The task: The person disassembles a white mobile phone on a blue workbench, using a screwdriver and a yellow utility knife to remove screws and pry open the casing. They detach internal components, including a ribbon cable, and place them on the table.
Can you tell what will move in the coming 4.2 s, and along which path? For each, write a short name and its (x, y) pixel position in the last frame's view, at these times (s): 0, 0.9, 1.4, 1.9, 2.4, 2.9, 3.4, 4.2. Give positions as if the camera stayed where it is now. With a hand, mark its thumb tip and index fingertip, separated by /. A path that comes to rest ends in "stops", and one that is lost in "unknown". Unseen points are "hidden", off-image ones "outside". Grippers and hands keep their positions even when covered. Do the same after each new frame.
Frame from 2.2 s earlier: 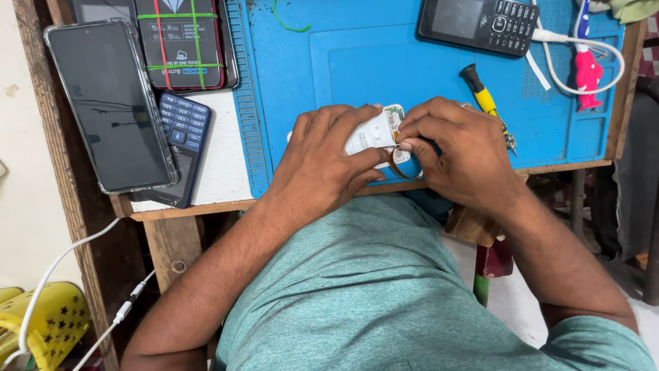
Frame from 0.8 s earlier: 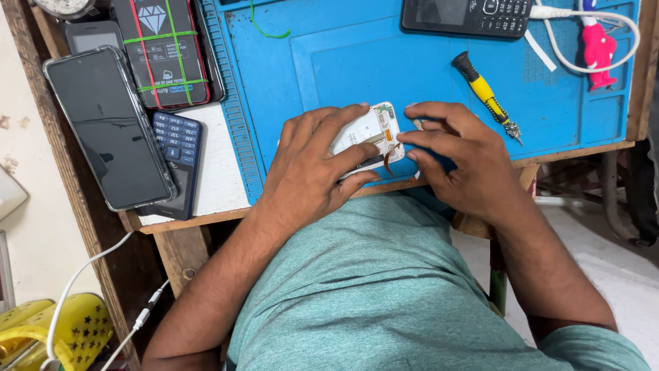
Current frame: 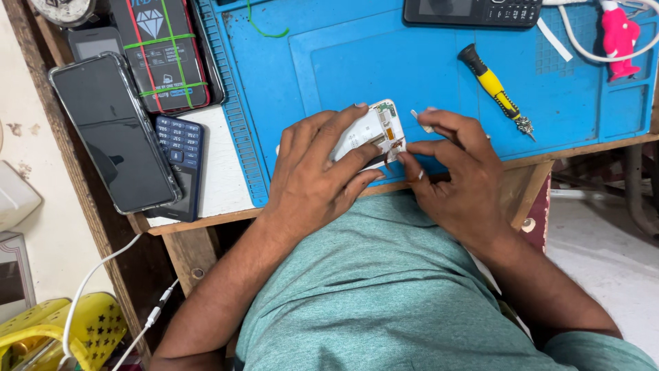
white opened mobile phone: (341, 141) (339, 145) (339, 154) (342, 161) (353, 148) (351, 166) (345, 169) (350, 150)
orange ribbon cable: (388, 161) (395, 173) stops
tiny white phone part: hidden (456, 121) (458, 120) hidden hidden hidden hidden (457, 97)
left hand: (379, 180)/(374, 149) (380, 185)/(370, 151) (377, 189)/(368, 157) (374, 198)/(377, 158) (362, 168)/(369, 150) (355, 164)/(353, 142) (348, 151)/(346, 116) (378, 202)/(365, 122)
right hand: (400, 158)/(411, 147) (461, 122)/(471, 119) (470, 125)/(463, 105) (445, 131)/(447, 123) (451, 119)/(448, 108) (394, 192)/(391, 166) (402, 164)/(398, 153) (520, 144)/(537, 131)

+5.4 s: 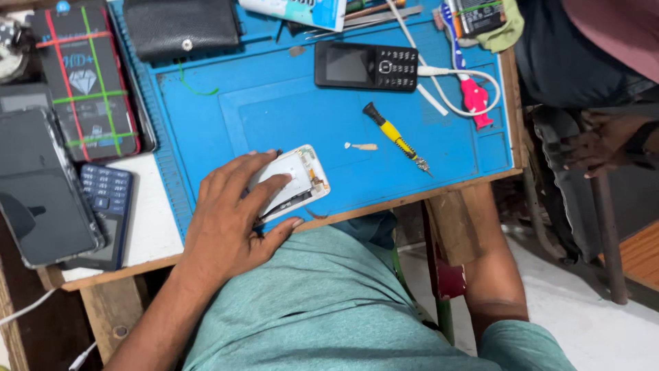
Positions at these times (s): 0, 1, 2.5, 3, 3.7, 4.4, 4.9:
small thin prying blade: (364, 146) hidden hidden (360, 159) (351, 176) (343, 191) (348, 192)
left hand: (298, 223)/(285, 176) (293, 202)/(289, 178) (295, 211)/(304, 198) (311, 232)/(306, 197) (314, 219)/(309, 184) (318, 214)/(305, 187) (318, 212)/(304, 183)
right hand: (512, 132)/(488, 114) (334, 197)/(325, 172) (357, 164)/(346, 158) (373, 162)/(369, 148) (350, 184)/(341, 183) (354, 193)/(352, 187) (353, 194)/(352, 190)

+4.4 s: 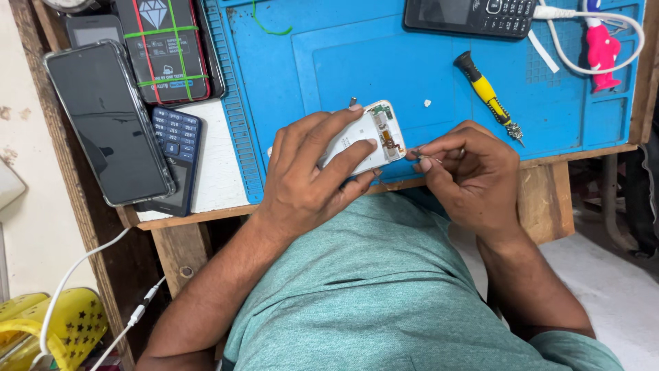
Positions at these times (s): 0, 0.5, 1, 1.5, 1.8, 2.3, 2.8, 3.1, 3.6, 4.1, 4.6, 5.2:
white opened mobile phone: (340, 145) (341, 146) (336, 146) (329, 146) (327, 145) (326, 146) (326, 144) (322, 145) (322, 142) (323, 143) (324, 145) (320, 141)
small thin prying blade: (415, 155) (419, 156) (414, 156) (402, 149) (399, 148) stops
left hand: (378, 176)/(370, 145) (379, 173)/(370, 140) (377, 174)/(368, 139) (373, 172)/(373, 133) (371, 171)/(375, 134) (371, 173)/(374, 136) (370, 175)/(375, 130) (368, 177)/(372, 127) (366, 176)/(370, 127) (368, 175)/(374, 133) (366, 171)/(376, 135) (368, 171)/(377, 128)
right hand: (424, 157)/(423, 150) (422, 157)/(423, 154) (416, 154)/(413, 147) (409, 149)/(406, 145) (404, 150)/(399, 146) (405, 149)/(399, 144) (410, 153)/(395, 152) (412, 154)/(394, 155) (419, 154)/(393, 153) (410, 146)/(398, 146) (407, 148)/(396, 146) (412, 157)/(397, 150)

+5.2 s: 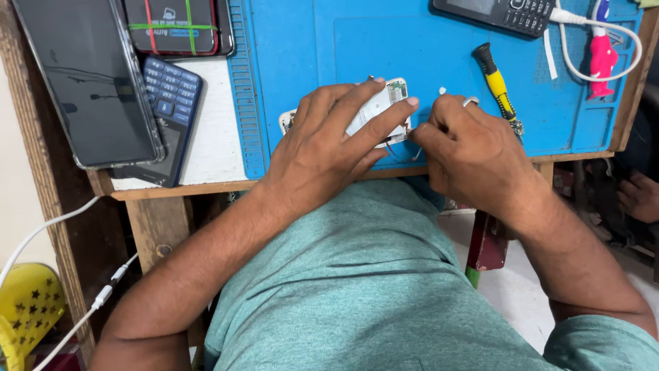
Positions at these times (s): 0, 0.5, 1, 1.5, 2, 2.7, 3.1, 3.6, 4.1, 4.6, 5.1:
orange ribbon cable: (393, 153) (393, 153) (393, 153) (393, 153) (393, 153) (393, 153) (393, 153) (393, 153) (402, 144) stops
small thin prying blade: (415, 135) (414, 135) (414, 136) (413, 136) (423, 130) (419, 133) (417, 134) (414, 134) (412, 135) (414, 138) (434, 129)
left hand: (386, 154)/(415, 106) (389, 160)/(407, 111) (391, 147)/(404, 108) (385, 148)/(399, 105) (387, 146)/(399, 111) (385, 135)/(403, 113) (387, 137)/(399, 109) (387, 153)/(398, 104) (389, 149)/(396, 116) (403, 129)/(408, 120) (409, 134)/(404, 126)
right hand: (432, 144)/(420, 136) (422, 142)/(423, 143) (423, 142)/(426, 145) (421, 141)/(419, 143) (435, 133)/(429, 127) (425, 138)/(421, 131) (430, 150)/(425, 141) (422, 142)/(424, 145) (417, 144)/(426, 151) (418, 142)/(430, 156) (441, 138)/(444, 131)

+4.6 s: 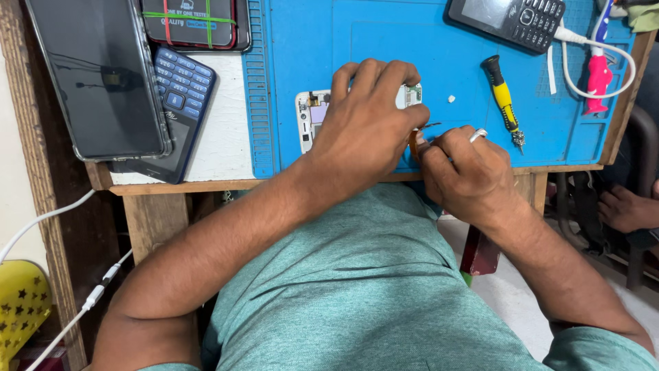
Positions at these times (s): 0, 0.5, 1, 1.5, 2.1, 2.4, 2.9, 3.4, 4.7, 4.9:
white opened mobile phone: (359, 116) (361, 121) (361, 121) (361, 123) (342, 127) (295, 128) (318, 129) (343, 123) (333, 105) (333, 105)
orange ribbon cable: (414, 144) (418, 148) (422, 142) (503, 82) (509, 112) (448, 91) (413, 45) hidden (385, 59) (385, 59)
small thin prying blade: (421, 141) (444, 133) (476, 122) (468, 118) (461, 115) hidden hidden hidden hidden hidden
small dark phone component: (384, 83) (384, 83) (384, 83) (384, 83) (384, 83) (384, 83) (384, 83) hidden (422, 124) (422, 125)
left hand: (413, 132)/(418, 123) (420, 137)/(415, 129) (423, 128)/(421, 120) (421, 155)/(431, 94) (338, 170)/(362, 106) (291, 179)/(301, 118) (305, 164)/(328, 119) (322, 167)/(374, 116) (428, 140)/(437, 112) (424, 138)/(430, 116)
right hand: (425, 146)/(437, 160) (448, 142)/(452, 135) (457, 122)/(476, 104) (474, 94)/(481, 70) (491, 105)/(505, 98) (451, 91)/(440, 93) (408, 82)/(415, 63) (384, 121)/(402, 94) (439, 131)/(442, 116) (436, 133)/(440, 118)

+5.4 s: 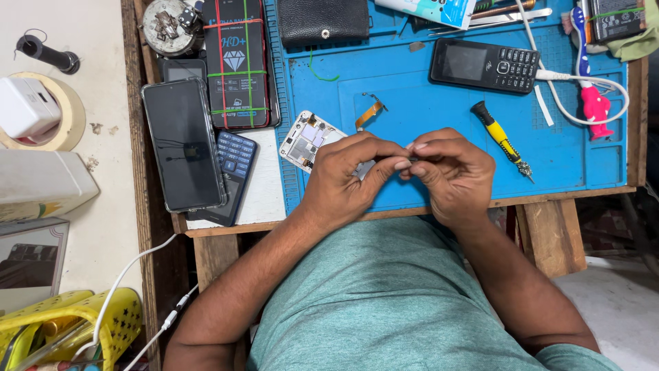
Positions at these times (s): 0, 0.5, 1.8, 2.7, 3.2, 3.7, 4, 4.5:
white opened mobile phone: (333, 155) (333, 155) (333, 155) (339, 166) (333, 167) (334, 159) (329, 149) (334, 142)
small dark phone component: (412, 159) (413, 156) (398, 168) (400, 47) (391, 48) hidden hidden hidden
left hand: (404, 163)/(404, 158) (402, 164)/(409, 156) (392, 171)/(396, 167) (379, 188)/(374, 173) (372, 186)/(368, 174) (371, 179)/(367, 168) (366, 171)/(362, 156) (329, 149)/(316, 130)
right hand: (417, 167)/(419, 152) (417, 159)/(420, 148) (402, 171)/(402, 163) (399, 50)/(399, 39) (394, 55)/(394, 45) (437, 67)/(422, 45) (454, 234)/(448, 222) (507, 305)/(503, 271)

